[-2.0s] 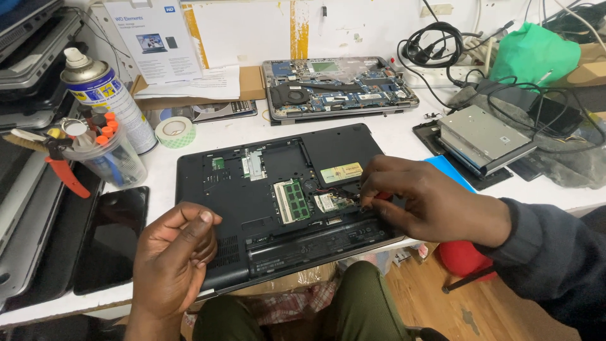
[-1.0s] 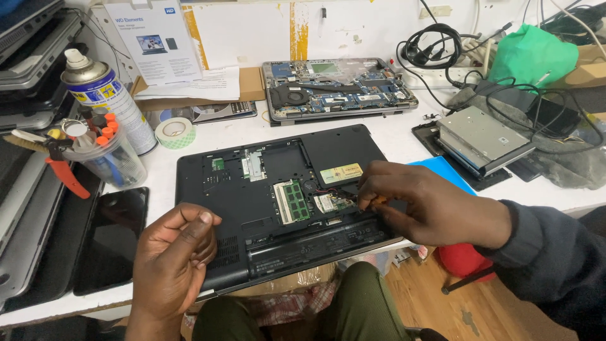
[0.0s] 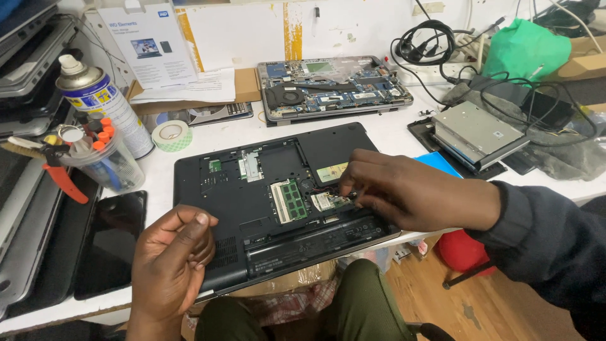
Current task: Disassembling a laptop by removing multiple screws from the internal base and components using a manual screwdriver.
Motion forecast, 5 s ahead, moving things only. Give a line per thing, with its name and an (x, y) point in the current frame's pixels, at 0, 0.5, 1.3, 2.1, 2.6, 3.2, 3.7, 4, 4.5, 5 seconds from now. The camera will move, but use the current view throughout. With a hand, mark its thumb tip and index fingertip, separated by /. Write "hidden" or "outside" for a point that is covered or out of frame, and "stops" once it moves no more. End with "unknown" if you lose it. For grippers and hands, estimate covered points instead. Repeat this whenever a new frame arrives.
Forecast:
orange-handled screwdriver: (358, 192) (368, 198) (381, 198) (383, 194) (377, 198) (376, 195) (376, 194) (382, 189) (383, 192) (378, 192)
left hand: (202, 218)/(216, 225) (296, 229)/(293, 231) (342, 206)/(339, 200) (334, 204)/(332, 196) stops
right hand: (368, 193)/(348, 200) (374, 200)/(358, 203) (389, 201)/(375, 204) (382, 198)/(373, 201) (391, 196)/(369, 200) (377, 198)/(368, 200) (375, 199)/(373, 201) (372, 195)/(372, 201) (374, 198)/(367, 201) (377, 199)/(371, 199)

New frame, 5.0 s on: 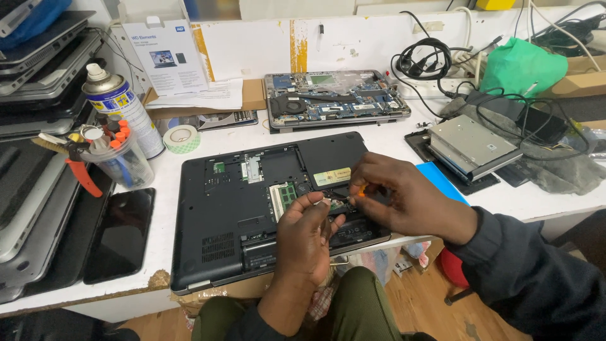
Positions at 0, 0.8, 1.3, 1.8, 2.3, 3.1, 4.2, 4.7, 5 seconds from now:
orange-handled screwdriver: (361, 191) (368, 191) (376, 193) (379, 196) (373, 199) (368, 199) (378, 185) (384, 179) (416, 169)
left hand: (326, 203)/(323, 195) (329, 203)/(325, 196) (333, 203)/(330, 198) (329, 204)/(325, 196) (326, 204)/(322, 196) (325, 204)/(321, 195) (315, 203)/(321, 195) (342, 215)/(347, 201) (318, 208)/(319, 199)
right hand: (360, 198)/(354, 197) (361, 192)/(363, 199) (370, 192)/(373, 200) (377, 196)/(374, 200) (369, 197)/(370, 204) (365, 197)/(366, 203) (375, 182)/(376, 190) (375, 179)/(381, 183) (414, 168)/(420, 156)

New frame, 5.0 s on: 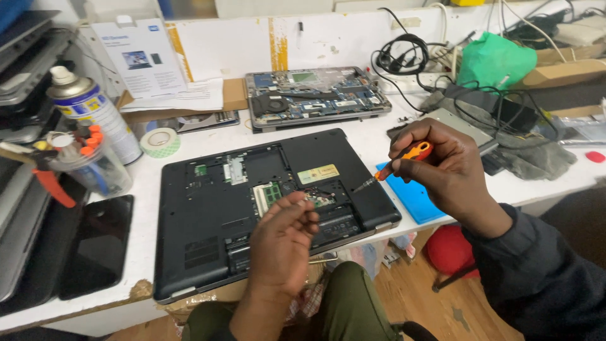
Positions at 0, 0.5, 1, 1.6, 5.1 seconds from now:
orange-handled screwdriver: (396, 164) (492, 167) (512, 171) (430, 168) (363, 203)
left hand: (302, 208)/(303, 198) (371, 183)/(362, 190) (410, 173)/(426, 169) (295, 284)/(280, 210) unknown
right hand: (394, 163)/(400, 151) (493, 166)/(502, 153) (512, 171)/(522, 159) (430, 164)/(435, 149) (357, 202)/(346, 210)

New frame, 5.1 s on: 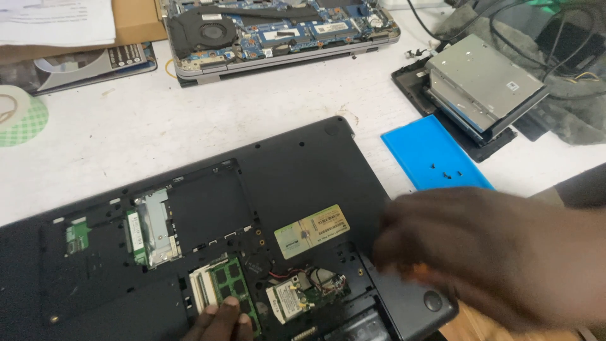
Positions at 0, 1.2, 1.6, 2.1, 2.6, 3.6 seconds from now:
orange-handled screwdriver: (417, 272) (404, 266) (413, 286) (433, 292) (458, 300) (424, 280)
right hand: (407, 276)/(377, 276) (407, 309)/(403, 263) (393, 298)/(410, 268) (443, 295)/(395, 308) (431, 306)/(400, 303) (444, 294)/(406, 290)

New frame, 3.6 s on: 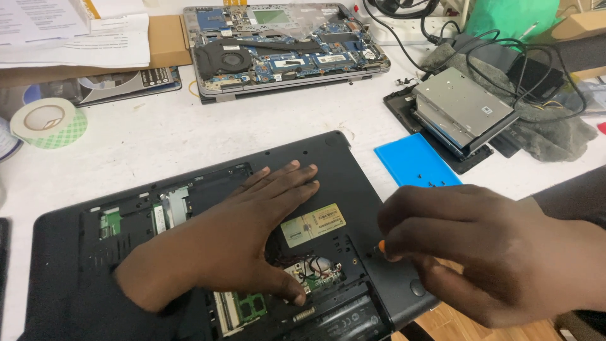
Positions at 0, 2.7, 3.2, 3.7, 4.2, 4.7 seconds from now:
orange-handled screwdriver: (402, 249) hidden hidden hidden hidden (494, 266)
right hand: (417, 256)/(390, 259) (507, 305)/(458, 277) (466, 305)/(457, 295) outside/(445, 287) outside/(469, 327) (491, 276)/(451, 265)

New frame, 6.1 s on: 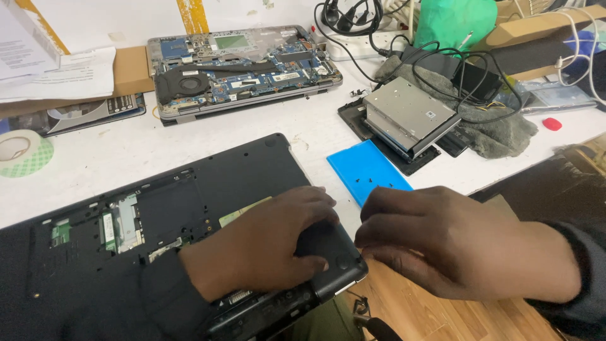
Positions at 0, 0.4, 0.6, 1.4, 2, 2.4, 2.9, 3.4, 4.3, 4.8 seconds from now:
orange-handled screwdriver: (398, 251) (394, 225) hidden hidden hidden hidden (376, 240) (376, 244) (418, 144) (417, 166)
small black screw: hidden hidden hidden hidden hidden hidden hidden hidden (372, 172) (369, 198)
left hand: (319, 265)/(335, 226) (321, 266)/(334, 224) (325, 265)/(336, 225) (322, 265)/(336, 223) (323, 263)/(336, 223) (321, 265)/(335, 223) (321, 264)/(336, 224) (321, 265)/(334, 221) (368, 183)/(360, 197) (245, 194)/(246, 163)
right hand: (378, 255)/(361, 255) (399, 246)/(365, 259) (383, 251)/(362, 246) (387, 246)/(362, 243) (389, 248)/(360, 246) (383, 248)/(358, 247) (379, 245)/(358, 250) (386, 251)/(361, 247) (415, 142)/(413, 145) (418, 165)/(416, 164)

